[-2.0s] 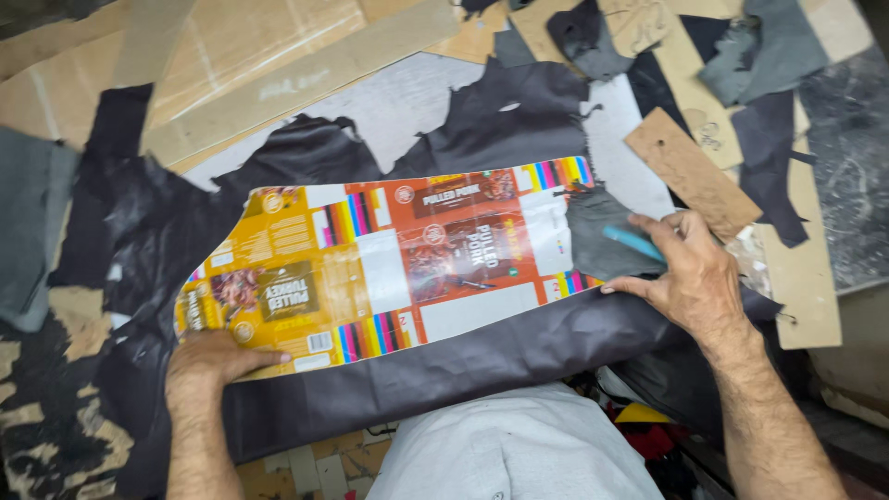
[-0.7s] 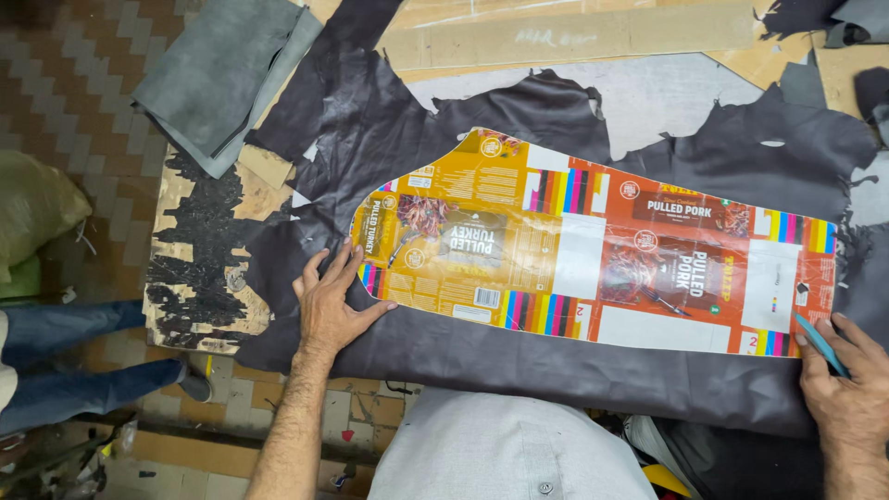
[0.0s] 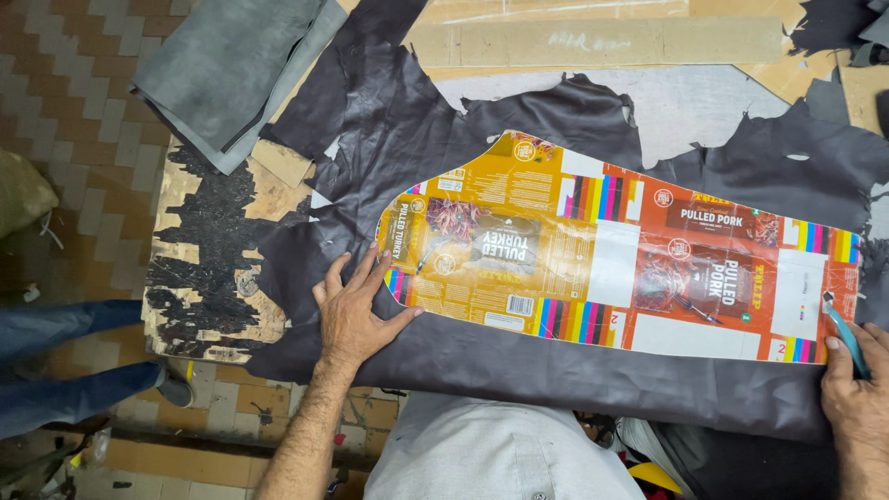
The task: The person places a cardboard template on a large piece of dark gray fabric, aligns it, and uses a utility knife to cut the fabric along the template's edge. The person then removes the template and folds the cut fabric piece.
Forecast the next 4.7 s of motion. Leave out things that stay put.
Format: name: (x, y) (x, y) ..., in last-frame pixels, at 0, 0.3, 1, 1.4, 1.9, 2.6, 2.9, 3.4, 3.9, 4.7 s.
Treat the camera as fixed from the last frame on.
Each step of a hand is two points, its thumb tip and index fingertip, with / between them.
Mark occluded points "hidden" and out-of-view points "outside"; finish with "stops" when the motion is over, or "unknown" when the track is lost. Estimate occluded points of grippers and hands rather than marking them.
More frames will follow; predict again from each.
blue smartphone: hidden hidden (623, 1) (623, 1) (623, 1) (623, 1) outside (656, 69) (717, 252) (719, 244)
large dark gray leather-like fabric: (590, 374) (590, 374) (590, 374) (554, 381) (629, 362) (585, 382) stops
left hand: (419, 314)/(388, 256) (418, 315)/(386, 256) (497, 146)/(488, 94) (510, 138)/(502, 110) (499, 139)/(494, 106) (485, 272)/(456, 230) stops
right hand: (833, 343)/(849, 339) (704, 261)/(724, 252) (517, 154)/(525, 144) (512, 156)/(526, 143) (513, 160)/(527, 145) (569, 90)/(615, 60) (594, 26)/outside (666, 94)/(726, 45) (743, 236)/(694, 214) (671, 294)/(723, 251)

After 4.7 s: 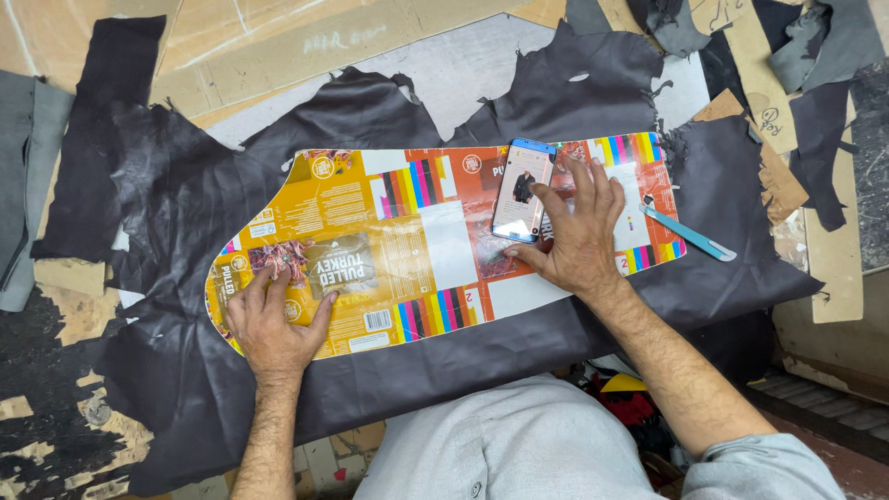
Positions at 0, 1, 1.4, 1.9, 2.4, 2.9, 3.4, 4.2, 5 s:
light blue utility knife: (689, 235) (689, 235) (689, 235) (689, 235) (689, 235) (689, 235) (671, 230) stops
blue smartphone: (524, 190) (524, 194) (543, 189) (585, 171) (735, 32) stops
left hand: (329, 297)/(286, 272) (329, 297)/(285, 273) (327, 297)/(284, 271) (324, 299)/(283, 271) (322, 298)/(282, 271) (322, 298)/(282, 272) (322, 297)/(284, 275) (335, 233)/(293, 193) (358, 227)/(311, 176)
right hand: (503, 252)/(535, 193) (496, 240)/(561, 188) (530, 241)/(590, 176) (618, 212)/(633, 175) (706, 85)/(795, 28) (722, 84)/(801, 24) (693, 243)/(697, 219) (654, 233)/(666, 220) (654, 237)/(665, 221)

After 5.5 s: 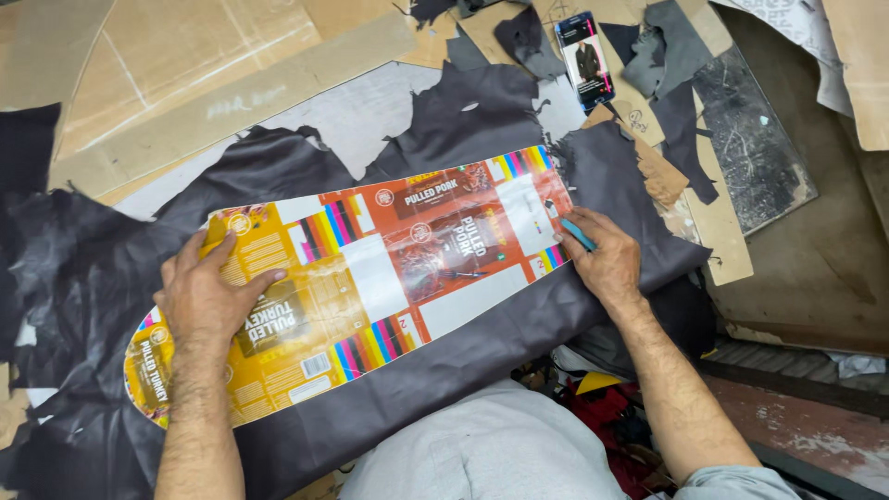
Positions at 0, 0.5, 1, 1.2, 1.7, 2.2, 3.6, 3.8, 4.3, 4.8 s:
printed cardboard sleeve template: (374, 275) (367, 281) (395, 249) (408, 247) (401, 249) (393, 249) (391, 258) (391, 257) (383, 267) (384, 269)
light blue utility knife: (578, 233) (581, 141) (612, 184) (615, 187) (608, 151) (551, 123) (561, 117) (561, 116) (572, 113) (578, 158)
large dark gray leather-like fabric: (417, 385) (436, 378) (493, 322) (493, 322) (493, 322) (495, 319) (497, 325) (496, 325) (497, 325) (394, 387)
left hand: (284, 280)/(233, 239) (283, 281)/(233, 238) (493, 218)/(496, 183) (553, 211)/(567, 172) (544, 220)/(549, 195) (544, 218)/(548, 195) (546, 218)/(550, 191) (548, 222)/(555, 187) (546, 225)/(550, 185) (544, 223)/(543, 189)
right hand: (559, 233)/(569, 213) (563, 159)/(571, 130) (580, 203)/(584, 184) (582, 206)/(581, 185) (576, 176)/(577, 150) (543, 150)/(550, 136) (548, 157)/(550, 131) (549, 156)/(555, 127) (560, 151)/(564, 125) (562, 180)/(566, 161)

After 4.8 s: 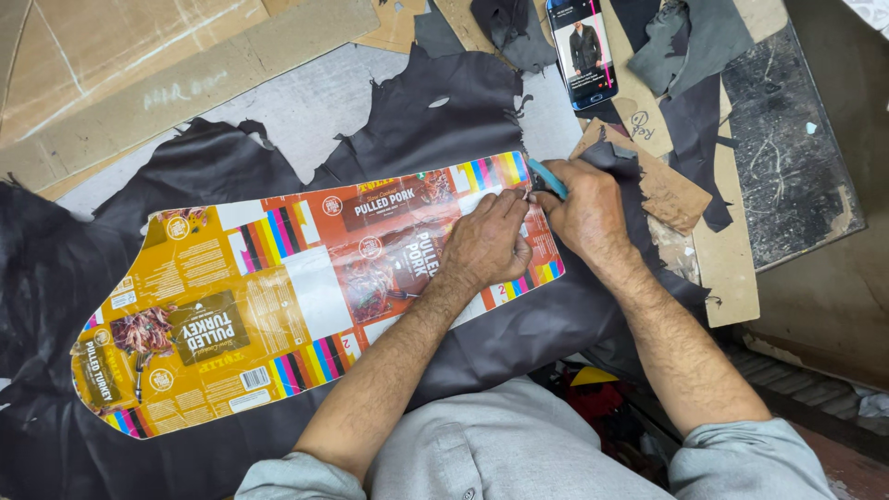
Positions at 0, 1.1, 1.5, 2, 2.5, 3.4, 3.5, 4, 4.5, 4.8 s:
printed cardboard sleeve template: (320, 292) (322, 291) (330, 284) (362, 258) (359, 268) (369, 268) (370, 267) (333, 285) (337, 277) (337, 277)
light blue utility knife: (549, 178) (557, 172) (542, 188) (573, 206) (559, 255) (552, 264) (550, 264) (407, 235) (378, 218) (378, 218)
left hand: (515, 241)/(519, 202) (514, 240)/(518, 198) (520, 239)/(524, 198) (443, 260)/(442, 228) (200, 421)/(104, 383) (195, 421)/(111, 385) (195, 420)/(111, 384) (188, 425)/(107, 385) (165, 406)/(111, 375) (129, 237)/(88, 202)
right hand: (537, 195)/(543, 174) (531, 200)/(556, 197) (538, 196)/(551, 196) (559, 223)/(560, 212) (545, 263)/(557, 242) (530, 265)/(543, 248) (528, 263)/(541, 247) (399, 241)/(409, 224) (153, 271)/(152, 244) (148, 266)/(149, 244)

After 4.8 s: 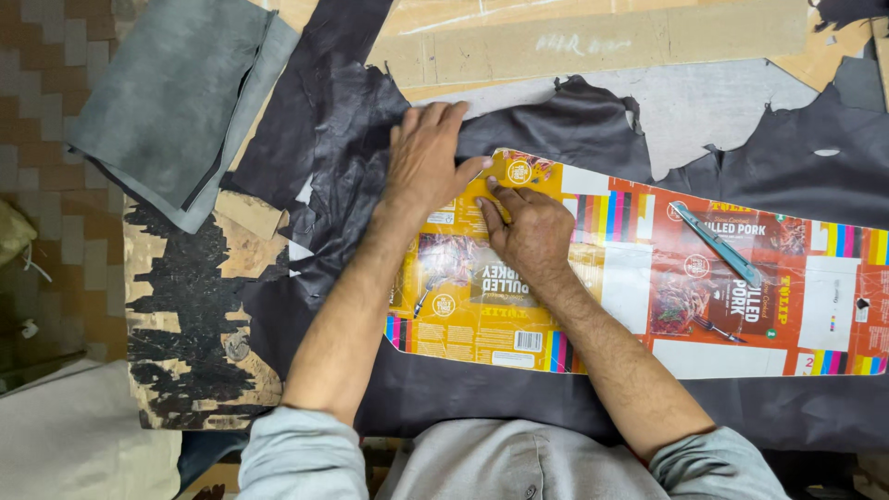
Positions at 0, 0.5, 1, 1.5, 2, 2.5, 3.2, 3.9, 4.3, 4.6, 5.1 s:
printed cardboard sleeve template: (626, 279) (626, 279) (626, 279) (626, 279) (616, 276) (605, 277) (601, 283) (596, 285) (596, 285) (600, 287) (618, 288)
large dark gray leather-like fabric: (581, 401) (573, 404) (572, 401) (608, 413) (608, 413) (608, 413) (608, 413) (638, 423) (613, 416) stops
left hand: (485, 169)/(465, 121) (501, 137)/(488, 122) (487, 134)/(475, 116) (494, 221)/(483, 175) (492, 220)/(484, 177) (488, 218)/(484, 174) (485, 216)/(478, 181) (524, 252)/(483, 191) stops
right hand: (482, 202)/(492, 182) (482, 202)/(492, 181) (481, 201)/(492, 181) (575, 285)/(582, 257) (765, 358)/(821, 344) (762, 357)/(824, 335) outside outside outside outside outside

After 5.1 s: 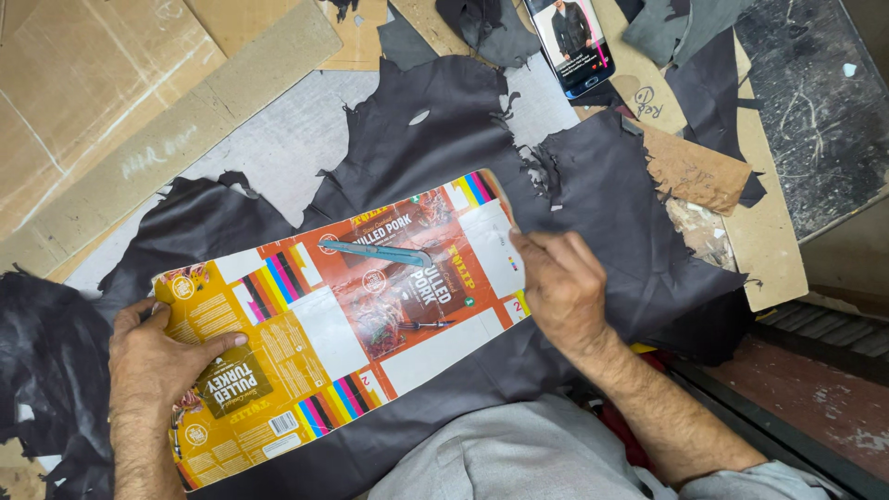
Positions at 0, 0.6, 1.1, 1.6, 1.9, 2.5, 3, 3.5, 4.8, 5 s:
light blue utility knife: (378, 251) (378, 251) (331, 225) (146, 258) (136, 239) (82, 271) (77, 409) (97, 436) (52, 373) (52, 348)
large dark gray leather-like fabric: (392, 435) (392, 435) (392, 435) (392, 435) (393, 423) (297, 471) stops
left hand: (240, 342)/(175, 311) (241, 335)/(182, 300) (265, 347)/(173, 292) (272, 358)/(181, 297) (268, 358)/(175, 290) (273, 350)/(168, 295) (277, 343)/(190, 292) (274, 333)/(197, 290) (253, 313)/(193, 282) (256, 314)/(202, 285)
right hand: (535, 252)/(520, 229) (457, 267)/(449, 239) (358, 266)/(340, 230) (160, 280)/(115, 258) (160, 266)/(147, 244) (82, 288)/(86, 288) (139, 454)/(129, 485) (155, 474)/(144, 477) (117, 419)/(108, 434) (110, 403)/(103, 418)

